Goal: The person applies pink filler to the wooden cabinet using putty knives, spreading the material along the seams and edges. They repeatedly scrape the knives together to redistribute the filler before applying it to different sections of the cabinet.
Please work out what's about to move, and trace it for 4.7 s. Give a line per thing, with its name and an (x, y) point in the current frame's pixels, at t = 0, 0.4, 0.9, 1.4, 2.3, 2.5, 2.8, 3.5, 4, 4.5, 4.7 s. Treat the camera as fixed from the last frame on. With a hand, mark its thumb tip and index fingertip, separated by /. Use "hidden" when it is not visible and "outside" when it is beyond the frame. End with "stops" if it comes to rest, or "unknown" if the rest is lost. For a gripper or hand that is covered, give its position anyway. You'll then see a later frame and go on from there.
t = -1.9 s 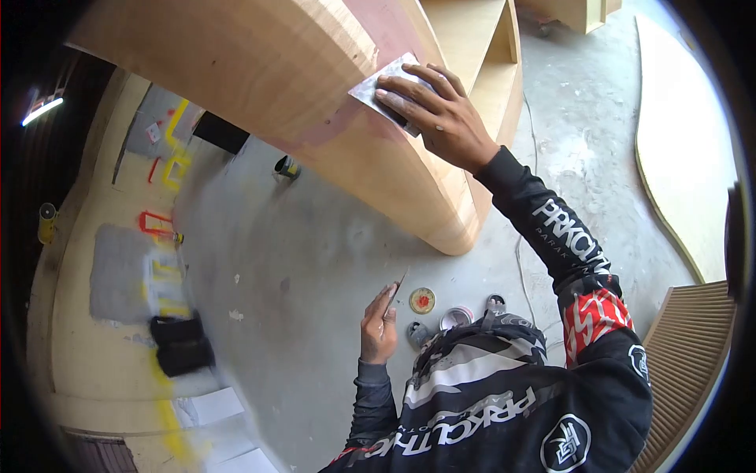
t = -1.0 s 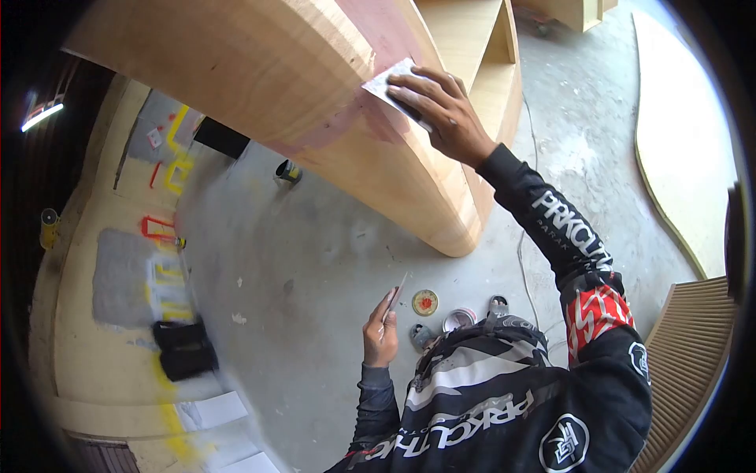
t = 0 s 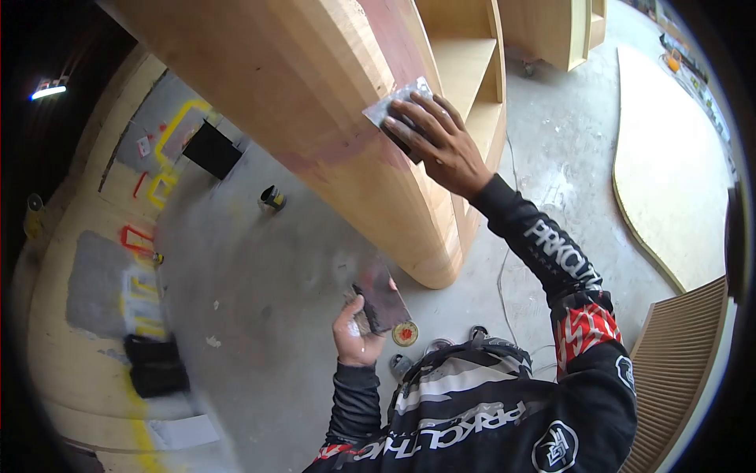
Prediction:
grey metal putty knife: (399, 115) (407, 133) (416, 173) (420, 219) (418, 262) (431, 310) (434, 301) (421, 213) (404, 182) (421, 194) (407, 179)
pink-stained putty knife: (378, 300) (375, 312) (385, 308) (353, 299) (387, 309) (386, 298) (388, 286) (361, 323) (386, 321) (401, 330) (403, 333)
left hand: (360, 300)/(372, 275) (359, 315)/(369, 295) (368, 313)/(375, 296) (337, 297)/(343, 273) (372, 312)/(380, 295) (368, 304)/(376, 285) (380, 296)/(380, 277) (344, 316)/(354, 310) (367, 313)/(375, 307) (383, 326)/(389, 319) (387, 324)/(392, 316)
right hand: (412, 143)/(387, 120) (425, 156)/(390, 145) (435, 195)/(406, 179) (440, 250)/(417, 232) (445, 293)/(426, 274) (455, 322)/(434, 309) (448, 306)/(439, 292) (419, 210)/(416, 204) (396, 197)/(400, 176) (409, 194)/(417, 185) (396, 185)/(411, 169)

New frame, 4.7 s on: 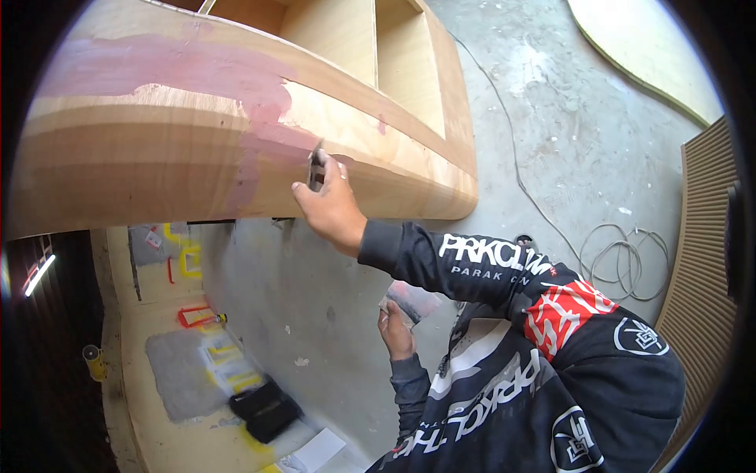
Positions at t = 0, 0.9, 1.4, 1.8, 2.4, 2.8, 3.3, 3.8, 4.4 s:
grey metal putty knife: (317, 168) (382, 167) (337, 229) (419, 256) (378, 183) (312, 208) (312, 188) (399, 247) (336, 158)
pink-stained putty knife: (410, 303) (407, 296) (385, 296) (340, 300) (393, 288) (392, 298) (384, 293) (349, 318) (379, 321)
left hand: (387, 302)/(395, 289) (385, 301)/(393, 289) (363, 304)/(369, 287) (343, 312)/(327, 289) (392, 303)/(388, 287) (392, 309)/(387, 294) (374, 309)/(377, 297) (329, 323)/(331, 303) (364, 328)/(368, 308)
right hand: (305, 183)/(318, 154) (381, 188)/(378, 165) (362, 246)/(313, 222) (431, 259)/(413, 249) (376, 187)/(372, 180) (310, 228)/(309, 191) (310, 204)/(312, 161) (425, 260)/(394, 257) (360, 175)/(327, 177)

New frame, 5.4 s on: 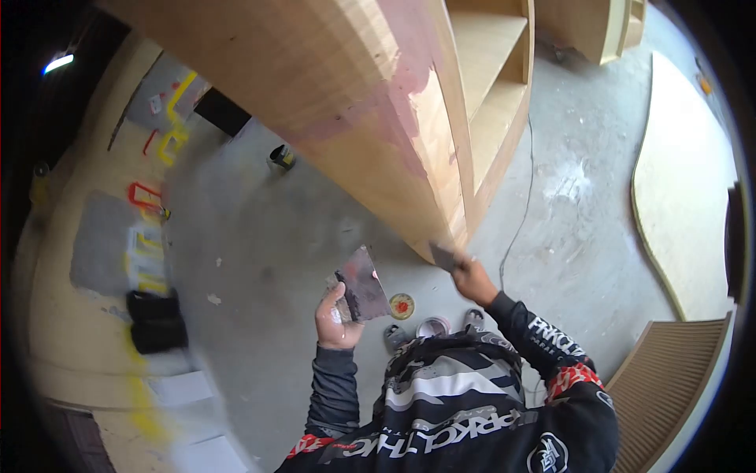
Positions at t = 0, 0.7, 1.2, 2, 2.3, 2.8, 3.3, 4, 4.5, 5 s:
grey metal putty knife: (445, 257) (439, 226) (442, 296) (438, 208) (421, 214) (438, 203) (440, 209) (411, 202) (419, 189) (428, 204)
pink-stained putty knife: (359, 287) (373, 297) (378, 281) (375, 337) (377, 333) (383, 329) (383, 330) (391, 331) (395, 328) (389, 325)
left hand: (340, 286)/(351, 267) (353, 297)/(367, 280) (363, 292)/(367, 274) (359, 330)/(367, 326) (360, 326)/(367, 322) (367, 322)/(375, 318) (366, 325)/(374, 319) (371, 326)/(380, 321) (375, 323)/(384, 318) (369, 319)/(380, 312)
right hand: (455, 269)/(441, 244) (448, 250)/(440, 223) (452, 298)/(444, 285) (435, 211)/(436, 200) (416, 226)/(428, 202) (429, 218)/(438, 195) (426, 213)/(435, 197) (406, 205)/(417, 187) (412, 199)/(419, 179) (432, 214)/(428, 192)

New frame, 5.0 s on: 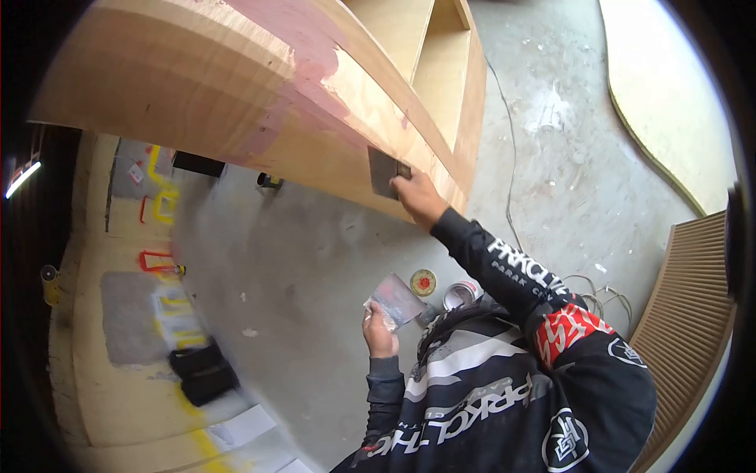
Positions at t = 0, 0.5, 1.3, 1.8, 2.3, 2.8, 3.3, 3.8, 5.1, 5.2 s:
grey metal putty knife: (389, 174) (432, 279) (424, 269) (432, 356) (411, 413) (444, 391) (445, 397) (406, 414) (461, 194) (451, 168)
pink-stained putty knife: (393, 303) (359, 281) (372, 302) (362, 365) (395, 409) (400, 404) (367, 400) (368, 414) (448, 281) (449, 281)
left hand: (371, 302)/(382, 293) (337, 286)/(344, 264) (354, 316)/(352, 301) (357, 379)/(354, 366) (386, 415)/(386, 403) (413, 414)/(394, 407) (379, 415)/(362, 404) (378, 427)/(365, 417) (439, 282)/(441, 271) (434, 285)/(436, 276)
right hand: (395, 182)/(386, 162) (448, 290)/(424, 277) (435, 253)/(426, 254) (445, 351)/(441, 348) (430, 426)/(419, 415) (436, 381)/(427, 386) (449, 392)/(444, 388) (408, 417)/(418, 406) (468, 189)/(460, 187) (455, 167)/(448, 167)

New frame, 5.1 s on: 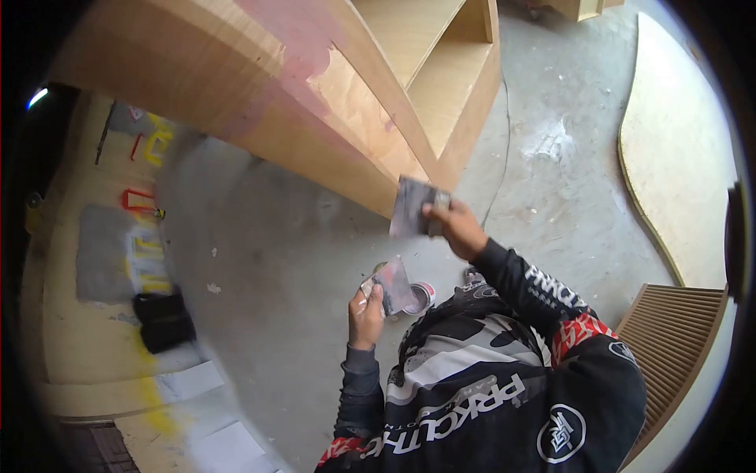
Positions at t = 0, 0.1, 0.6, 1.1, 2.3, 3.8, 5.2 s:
grey metal putty knife: (418, 208) (418, 180) (381, 112) (434, 122) (379, 291) (423, 293) (337, 399)
pink-stained putty knife: (387, 286) (390, 287) (370, 315) (373, 295) (359, 301) (380, 359) (331, 415)
left hand: (377, 285)/(384, 275) (373, 287)/(380, 278) (355, 320)/(360, 314) (352, 302)/(357, 291) (347, 311)/(354, 299) (356, 356)/(366, 347) (360, 435)/(342, 428)
right hand: (426, 206)/(420, 202) (421, 181)/(416, 179) (371, 94)/(373, 100) (436, 137)/(430, 124) (404, 291)/(381, 286) (427, 303)/(420, 289) (335, 396)/(332, 389)

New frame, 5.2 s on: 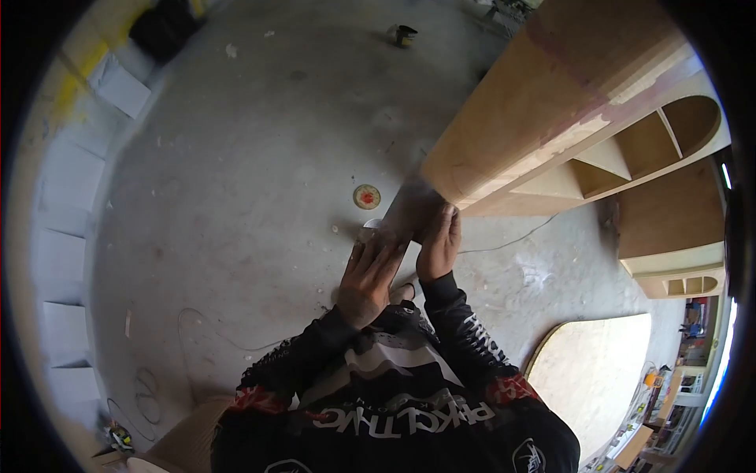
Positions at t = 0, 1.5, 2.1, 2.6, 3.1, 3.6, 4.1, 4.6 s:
grey metal putty knife: (430, 213) (411, 243) (436, 246) (381, 271) (413, 262) (433, 250) (416, 235) (472, 211)
pink-stained putty knife: (402, 219) (351, 198) (354, 213) (374, 240) (393, 267) (406, 240) (381, 242) (374, 223)
left hand: (385, 269)/(399, 242) (362, 214)/(358, 186) (339, 217)/(348, 212) (389, 288)/(389, 282) (378, 262)/(386, 258) (401, 233)/(398, 235) (374, 240)/(372, 242) (366, 221)/(365, 220)
right hand: (449, 209)/(435, 202) (433, 226)/(419, 236) (442, 243)/(434, 249) (389, 287)/(389, 274) (419, 245)/(403, 248) (448, 261)/(436, 248) (417, 234)/(415, 233) (472, 211)/(473, 210)

